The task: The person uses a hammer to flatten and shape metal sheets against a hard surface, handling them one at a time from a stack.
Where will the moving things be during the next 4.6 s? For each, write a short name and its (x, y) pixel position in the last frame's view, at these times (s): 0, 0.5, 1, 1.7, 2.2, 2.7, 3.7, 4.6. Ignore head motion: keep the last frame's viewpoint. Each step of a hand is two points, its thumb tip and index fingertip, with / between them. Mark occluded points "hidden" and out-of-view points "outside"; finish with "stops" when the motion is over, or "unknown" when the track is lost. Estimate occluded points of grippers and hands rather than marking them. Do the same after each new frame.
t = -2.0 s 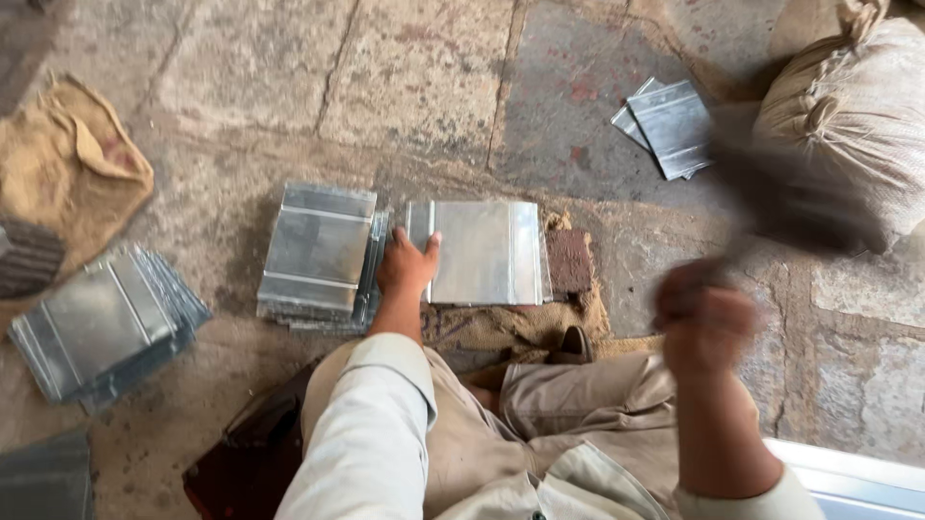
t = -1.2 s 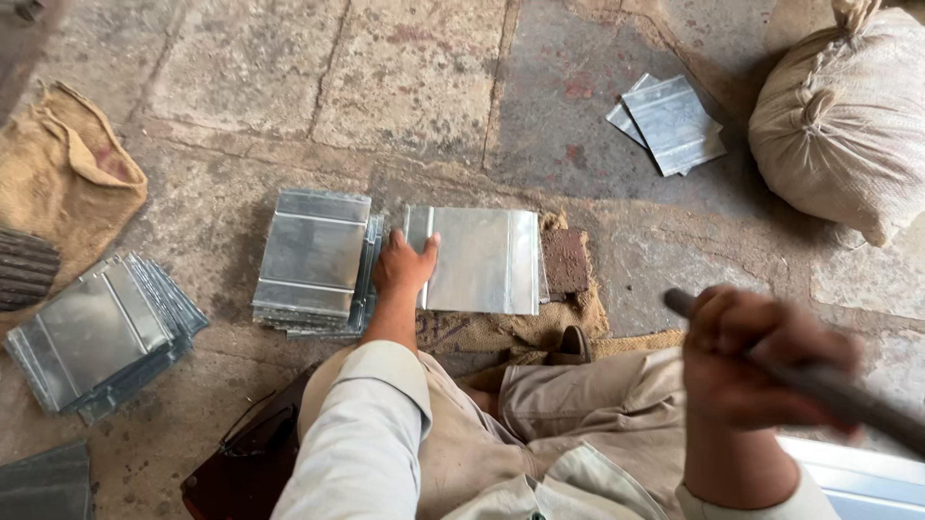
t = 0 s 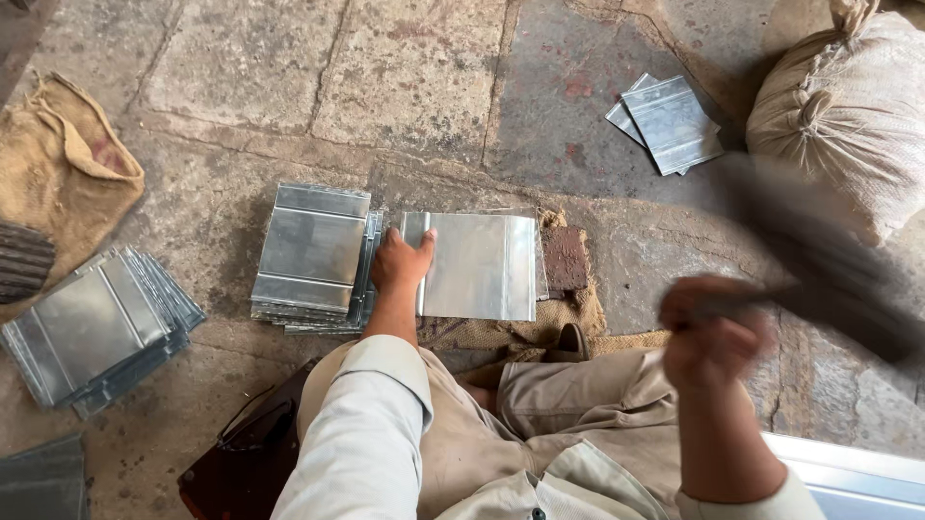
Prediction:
metal hammer: (792, 289) (563, 257) (562, 301) (539, 293) (787, 393) (844, 300) (577, 291) (624, 207)
right hand: (704, 332)/(674, 312) (582, 308)/(581, 321) (580, 321)/(574, 333) (563, 318)/(566, 327) (681, 363)/(655, 325) (760, 325)/(733, 310) (568, 303)/(565, 309) (609, 267)/(601, 285)

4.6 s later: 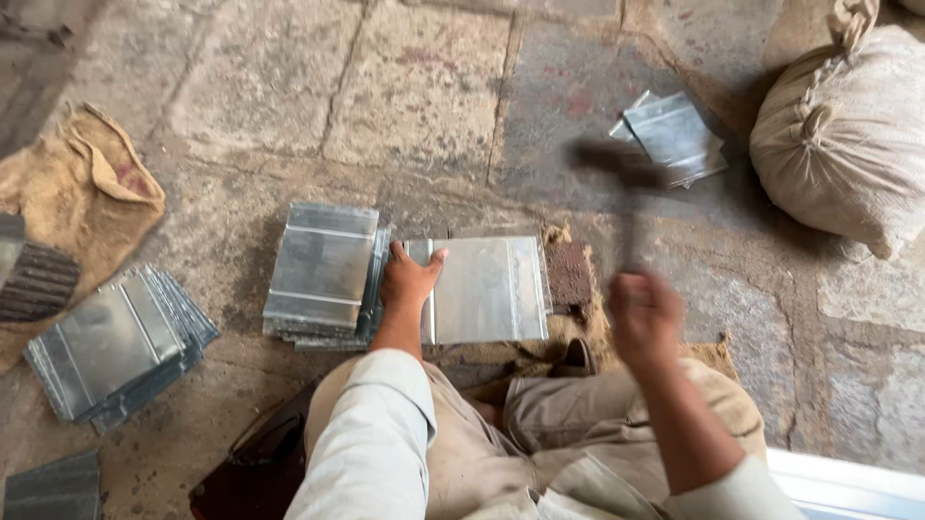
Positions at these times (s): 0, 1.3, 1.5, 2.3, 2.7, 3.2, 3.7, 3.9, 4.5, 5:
metal hammer: (630, 217) (565, 217) (642, 190) (542, 250) (549, 260) (541, 265) (535, 281) (551, 259) (569, 284) (569, 308)
ridged rectangular metal sheet: (477, 290) (474, 288) (474, 289) (473, 289) (474, 286) (474, 280) (469, 279) (470, 278) (465, 269) (466, 270)
left hand: (446, 254)/(394, 243) (446, 253)/(396, 242) (446, 252)/(396, 242) (443, 248)/(395, 240) (443, 247)/(395, 237) (437, 244)/(390, 238) (432, 244)/(388, 240) (425, 242)/(384, 240) (418, 237)/(380, 238) (415, 235)/(380, 236)
right hand: (615, 275)/(608, 294) (571, 244)/(574, 261) (629, 234)/(609, 237) (552, 254)/(557, 279) (553, 271)/(549, 281) (555, 274)/(557, 284) (550, 283)/(554, 287) (564, 284)/(564, 293) (572, 304)/(572, 311) (572, 323)/(576, 333)

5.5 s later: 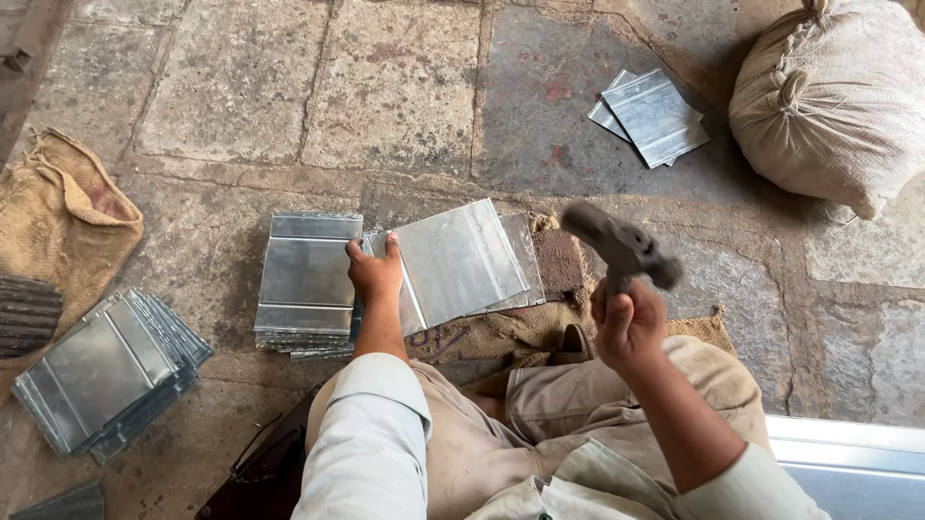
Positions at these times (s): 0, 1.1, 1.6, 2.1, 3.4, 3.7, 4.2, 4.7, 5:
metal hammer: (622, 272) (585, 286) (599, 301) (607, 277) (562, 254) (554, 250) (562, 279) (586, 314) (584, 317)
ridged rectangular metal sheet: (448, 266) (446, 261) (475, 278) (470, 275) (448, 268) (448, 267) (446, 265) (441, 264) (434, 275)
left hand: (394, 235)/(358, 240) (378, 228)/(372, 237) (403, 316)/(410, 285) (412, 266)/(402, 277) (413, 255)/(367, 257) (412, 255)/(364, 256) (411, 253)/(359, 252) (379, 247)/(374, 248) (384, 253)/(378, 262)
right hand: (614, 300)/(603, 311) (587, 304)/(586, 334) (595, 300)/(595, 321) (605, 293)/(599, 315) (563, 273)/(564, 276) (557, 270)/(563, 287) (560, 298)/(567, 306) (574, 315)/(582, 332) (568, 315)/(579, 335)

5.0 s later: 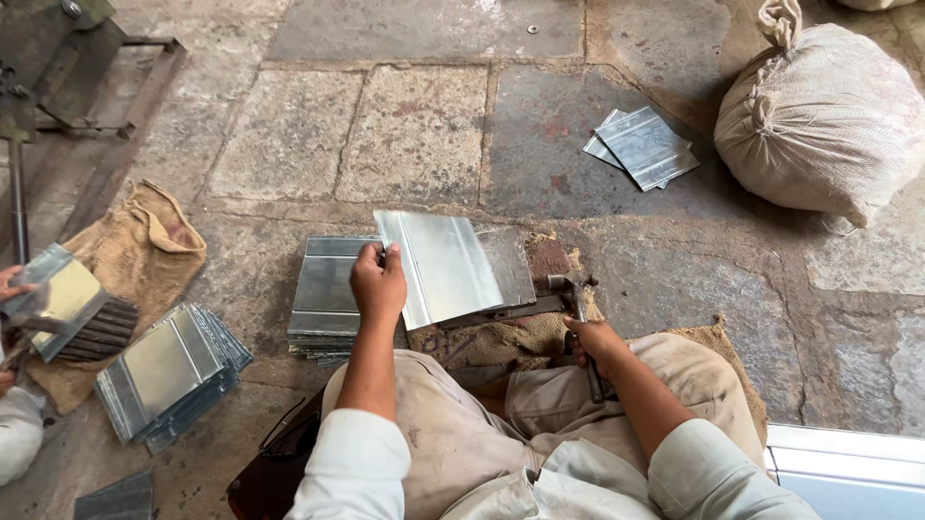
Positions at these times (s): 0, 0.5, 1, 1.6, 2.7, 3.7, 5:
metal hammer: (581, 318) (577, 322) (578, 318) (575, 318) (585, 314) (756, 326) (725, 302)
ridged rectangular metal sheet: (437, 267) (476, 238) (450, 262) (477, 271) (473, 289) (470, 265) (469, 263)
left hand: (395, 247)/(391, 255) (493, 229)/(485, 212) (399, 283)/(368, 271) (469, 348)/(459, 355) (430, 306)/(402, 311) (432, 255)/(406, 270) (427, 251)/(405, 264)
right hand: (566, 316)/(577, 334) (562, 321)/(572, 340) (558, 319)/(568, 338) (557, 320)/(568, 338) (565, 319)/(576, 333) (703, 295)/(696, 289) (662, 322)/(642, 290)

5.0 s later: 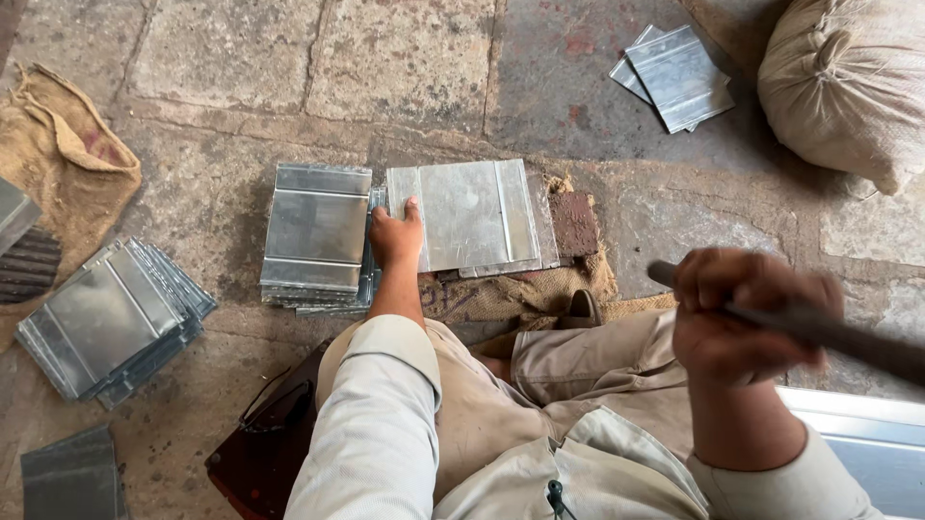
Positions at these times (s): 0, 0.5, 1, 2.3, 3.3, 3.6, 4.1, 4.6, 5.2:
metal hammer: (831, 335) (631, 223) (549, 267) (545, 282) (758, 175) (582, 277) (846, 316) (663, 160) (596, 192)
right hand: (741, 347)/(711, 299) (628, 263)/(616, 279) (559, 293)/(565, 311) (561, 300)/(569, 306) (731, 237)/(694, 258) (571, 303)/(562, 298) (785, 332)/(738, 291) (653, 219)/(635, 242) (606, 237)/(604, 261)

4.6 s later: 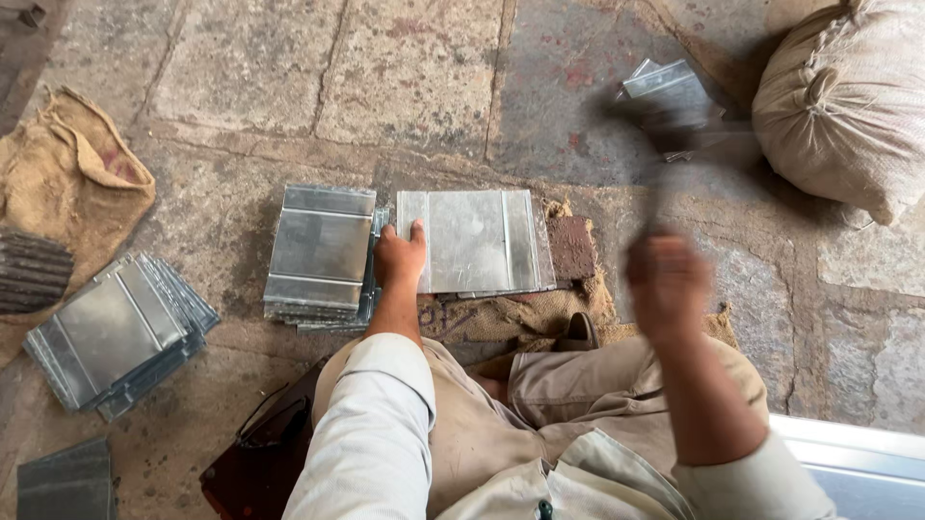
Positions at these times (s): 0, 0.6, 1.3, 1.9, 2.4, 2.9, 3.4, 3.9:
metal hammer: (661, 181) (598, 210) (627, 185) (590, 215) (532, 272) (816, 331) (720, 141) (562, 224)
right hand: (652, 237)/(634, 260) (608, 254)/(606, 278) (623, 238)/(619, 253) (595, 248)/(594, 269) (557, 286)/(557, 296) (736, 314)/(697, 290) (699, 219)/(664, 235) (573, 256)/(571, 274)

